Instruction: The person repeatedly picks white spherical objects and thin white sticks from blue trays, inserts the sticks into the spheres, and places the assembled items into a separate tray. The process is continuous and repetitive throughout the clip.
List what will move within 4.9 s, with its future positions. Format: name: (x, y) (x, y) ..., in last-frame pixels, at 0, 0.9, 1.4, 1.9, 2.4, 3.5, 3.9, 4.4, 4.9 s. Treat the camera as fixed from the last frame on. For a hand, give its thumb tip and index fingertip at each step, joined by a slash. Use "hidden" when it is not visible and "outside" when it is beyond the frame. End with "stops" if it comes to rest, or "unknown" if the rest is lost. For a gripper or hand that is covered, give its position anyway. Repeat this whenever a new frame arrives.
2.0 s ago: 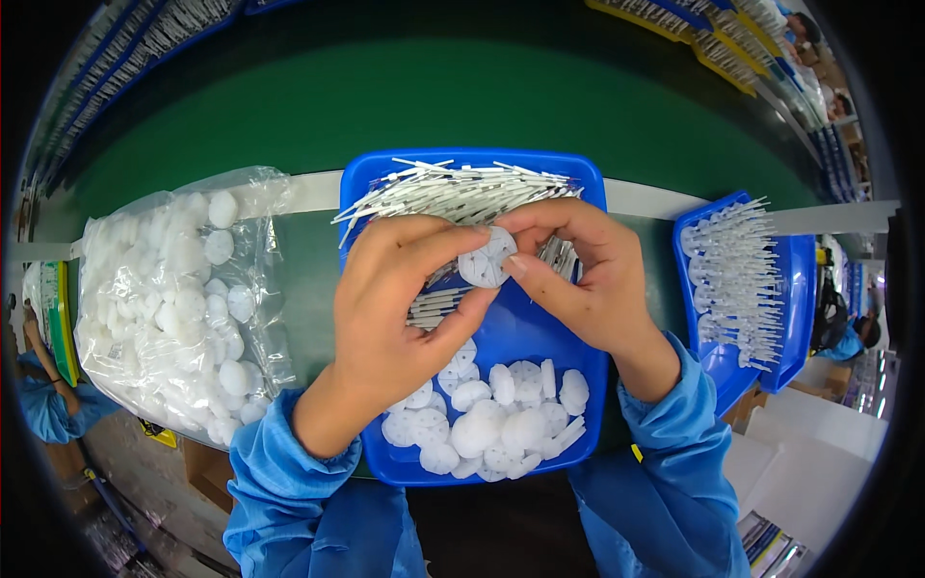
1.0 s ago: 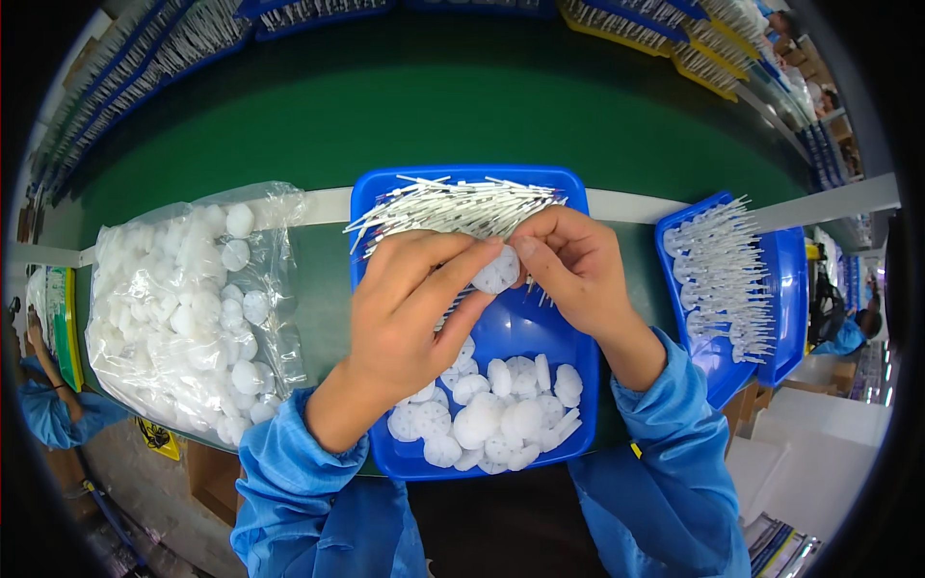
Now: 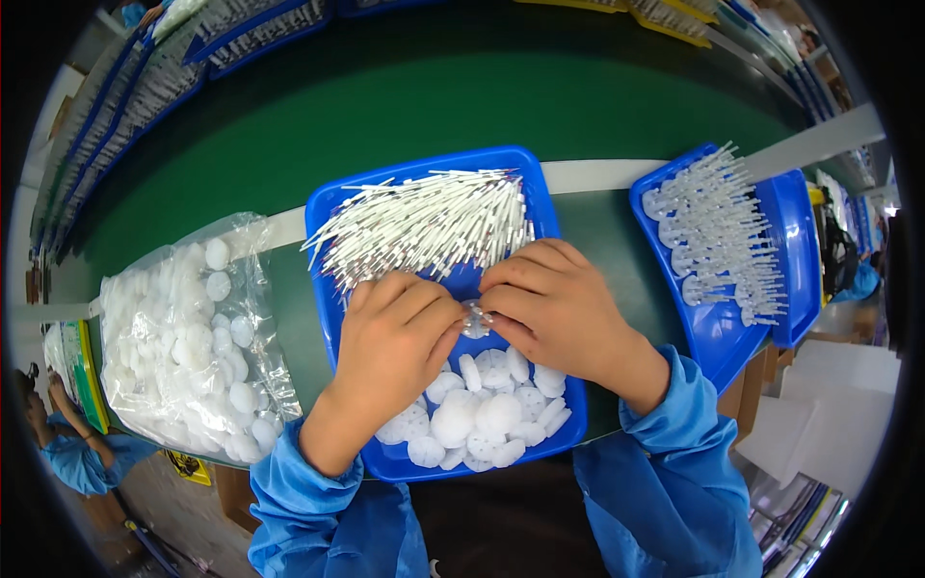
white perforated plastic disc: (474, 319) (730, 305) (737, 296) hidden hidden hidden hidden hidden hidden
white perforated plastic disc: hidden (417, 337) (417, 337) (432, 340) (369, 267) (383, 232) (403, 243) (411, 257) (410, 255)
left hand: (453, 326)/(455, 316) (378, 353)/(391, 338) (366, 358)/(366, 341) (428, 344)/(415, 319) (379, 275)/(364, 239) (388, 253)/(378, 210) (402, 264)/(403, 222) (414, 281)/(410, 233) (429, 286)/(410, 227)
right hand: (496, 320)/(495, 309) (720, 322)/(726, 321) (689, 351)/(697, 346) (459, 307)/(455, 297) (432, 264)/(427, 243) (452, 256)/(431, 231) (435, 265)/(438, 254) (441, 253)/(441, 241) (445, 269)/(434, 221)

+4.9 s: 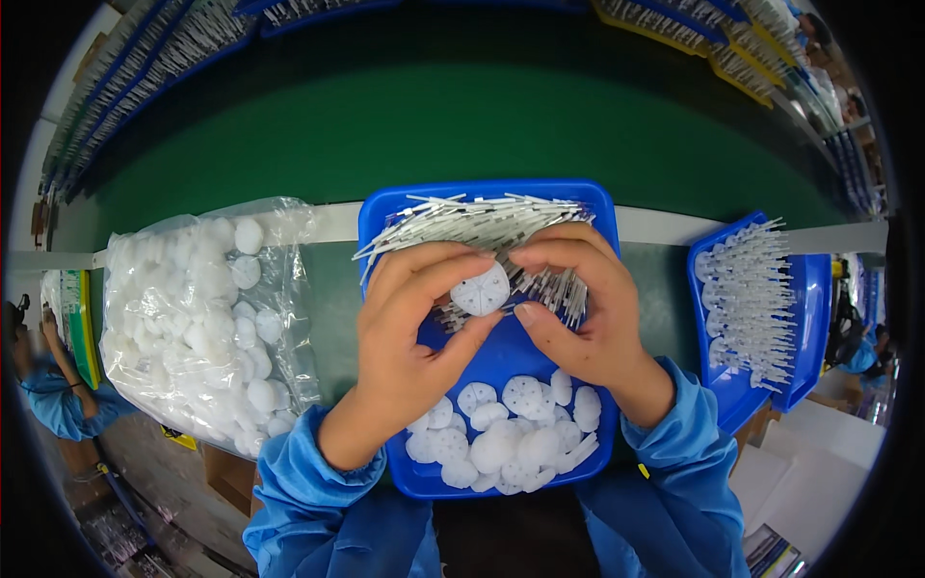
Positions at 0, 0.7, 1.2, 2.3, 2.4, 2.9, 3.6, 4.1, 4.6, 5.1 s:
white perforated plastic disc: (480, 288) (501, 302) (425, 284) (454, 270) (455, 269) (459, 270) (482, 289) (484, 294) (503, 301) (511, 301)
left hand: (489, 317)/(487, 259) (490, 324)/(514, 273) (446, 299)/(448, 245) (459, 284)/(465, 239) (461, 285)/(467, 237) (458, 284)/(471, 241) (475, 314)/(483, 262) (494, 319)/(491, 262) (502, 316)/(517, 279) (495, 322)/(519, 275)
right hand: (512, 306)/(513, 258) (516, 299)/(522, 279) (522, 321)/(511, 310) (515, 303)/(509, 279) (517, 301)/(511, 277) (502, 300)/(502, 279) (508, 285)/(514, 274) (523, 299)/(522, 252) (518, 312)/(520, 271) (525, 308)/(531, 275)

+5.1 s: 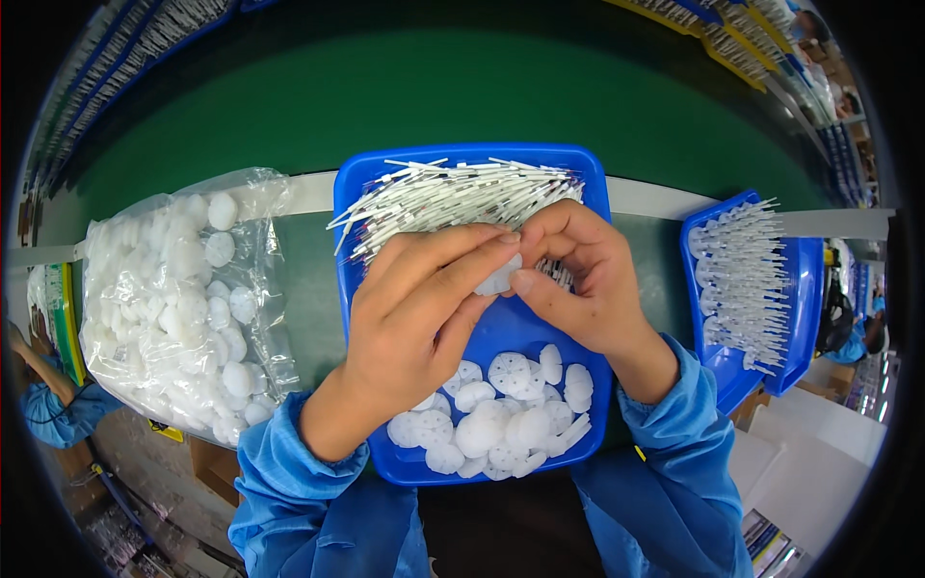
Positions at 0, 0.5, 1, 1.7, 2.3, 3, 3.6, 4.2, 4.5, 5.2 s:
white perforated plastic disc: (497, 272) (388, 216) (437, 225) (443, 233) (465, 246) (472, 257) (490, 268) (390, 224) (409, 220) (441, 226)
thin white stick: hidden (434, 268) (464, 287) (465, 291) (478, 297) hidden hidden (418, 299) (418, 294) (457, 291)
thin white stick: hidden (450, 269) (483, 275) (485, 277) (500, 290) hidden hidden (448, 281) (443, 287) (468, 288)
thin white stick: hidden hidden hidden (517, 256) (499, 257) (500, 246) (479, 259) (454, 276) (458, 273) (490, 275)
left hand: (480, 295)/(506, 242) (364, 237)/(381, 180) (432, 238)/(431, 184) (442, 254)/(451, 204) (453, 266)/(470, 222) (487, 291)/(473, 224) (483, 294)/(505, 240) (381, 240)/(389, 190) (406, 229)/(405, 173) (435, 246)/(441, 202)
right hand: (512, 280)/(519, 244) (492, 305)/(485, 298) (518, 272)/(520, 258) (501, 268)/(506, 247) (494, 273)/(500, 259) (497, 264)/(508, 248) (507, 270)/(510, 238) (485, 296)/(480, 290) (503, 280)/(506, 262) (503, 271)/(494, 246)

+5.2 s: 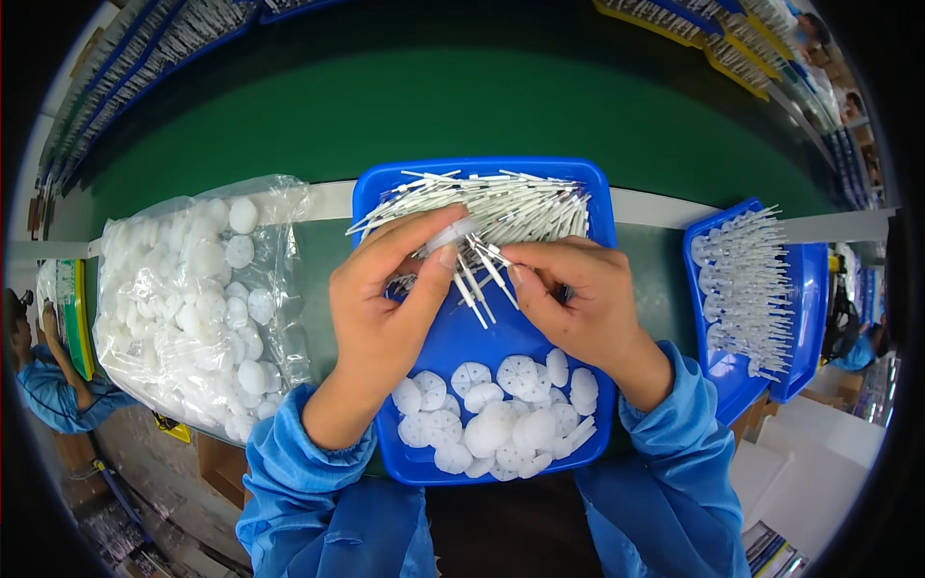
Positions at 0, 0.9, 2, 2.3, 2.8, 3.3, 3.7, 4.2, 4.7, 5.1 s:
white perforated plastic disc: (454, 234) (480, 250) (489, 273) (494, 275) (427, 247) (466, 241) (466, 242) (475, 248) (475, 258) (475, 256)
thin white stick: (468, 295) hidden hidden hidden (414, 308) (477, 308) (486, 301) (494, 299) hidden hidden
thin white stick: (478, 292) hidden hidden hidden (429, 314) (489, 300) (496, 293) (508, 288) hidden hidden
thin white stick: (499, 280) hidden hidden hidden (451, 301) (500, 297) (505, 295) hidden hidden hidden
thin white stick: (504, 260) (503, 251) hidden hidden (447, 282) (516, 283) (509, 267) hidden hidden hidden
left hand: (448, 253)/(454, 211) (471, 271)/(483, 230) (492, 299)/(504, 241) (492, 300)/(504, 242) (406, 240)/(432, 206) (451, 267)/(460, 203) (456, 260)/(465, 221) (465, 271)/(481, 231) (465, 279)/(474, 244) (480, 283)/(469, 231)
right hand: (511, 277)/(503, 253) (504, 262)/(519, 258) (514, 273)/(510, 245) (519, 284)/(518, 252) (502, 295)/(498, 285) (515, 265)/(515, 246) (513, 269)/(512, 248) (506, 266)/(521, 258) (513, 277)/(513, 257) (518, 267)/(524, 236)

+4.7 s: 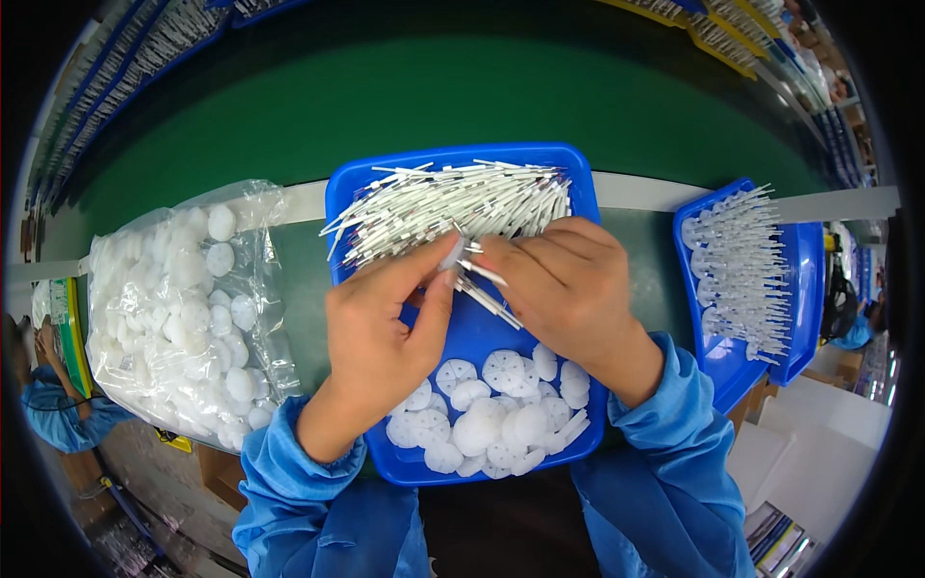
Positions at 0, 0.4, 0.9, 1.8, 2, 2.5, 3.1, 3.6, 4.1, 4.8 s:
white perforated plastic disc: (452, 253) (451, 251) (466, 268) (464, 323) (469, 325) (457, 326) (720, 354) (740, 336) hidden hidden
left hand: (444, 275)/(451, 239) (458, 279)/(443, 226) (479, 298)/(473, 238) (421, 343)/(454, 272) (438, 336)/(456, 297) (428, 331)/(435, 312) (395, 334)/(406, 321) (400, 333)/(411, 323) (418, 348)/(426, 333) (416, 291)/(414, 253)
right hand: (494, 270)/(491, 249) (498, 260)/(501, 227) (493, 272)/(488, 237) (501, 332)/(490, 317) (502, 332)/(497, 319) (485, 325)/(481, 314) (724, 368)/(726, 368) (727, 360)/(730, 356) (490, 280)/(486, 259) (511, 312)/(507, 291)

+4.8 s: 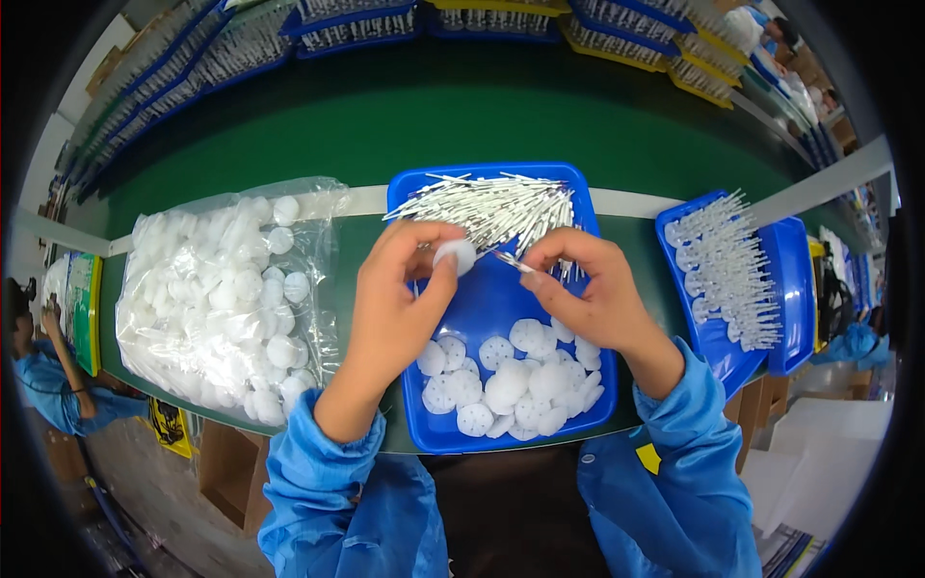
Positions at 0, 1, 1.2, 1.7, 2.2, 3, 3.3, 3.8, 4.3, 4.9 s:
white perforated plastic disc: (454, 257) (448, 211) (452, 214) (475, 232) (480, 234) (492, 254) (494, 253) (497, 257) (495, 283) (467, 233)
thin white stick: (515, 263) (488, 234) (491, 232) (494, 231) hidden hidden hidden hidden hidden (494, 268)
left hand: (454, 266)/(455, 235) (451, 222)/(452, 192) (453, 225)/(456, 196) (469, 247)/(476, 210) (493, 269)/(478, 218) (499, 277)/(500, 231) (502, 278)/(501, 230) (502, 281)/(503, 233) (515, 305)/(500, 258) (472, 245)/(470, 215)
right hand: (529, 281)/(525, 263) (494, 252)/(489, 230) (499, 248)/(493, 228) (495, 242)/(498, 233) (502, 248)/(506, 233) (504, 272)/(498, 228) (512, 265)/(501, 229) (511, 271)/(504, 232) (550, 212)/(543, 214) (533, 226)/(537, 217)

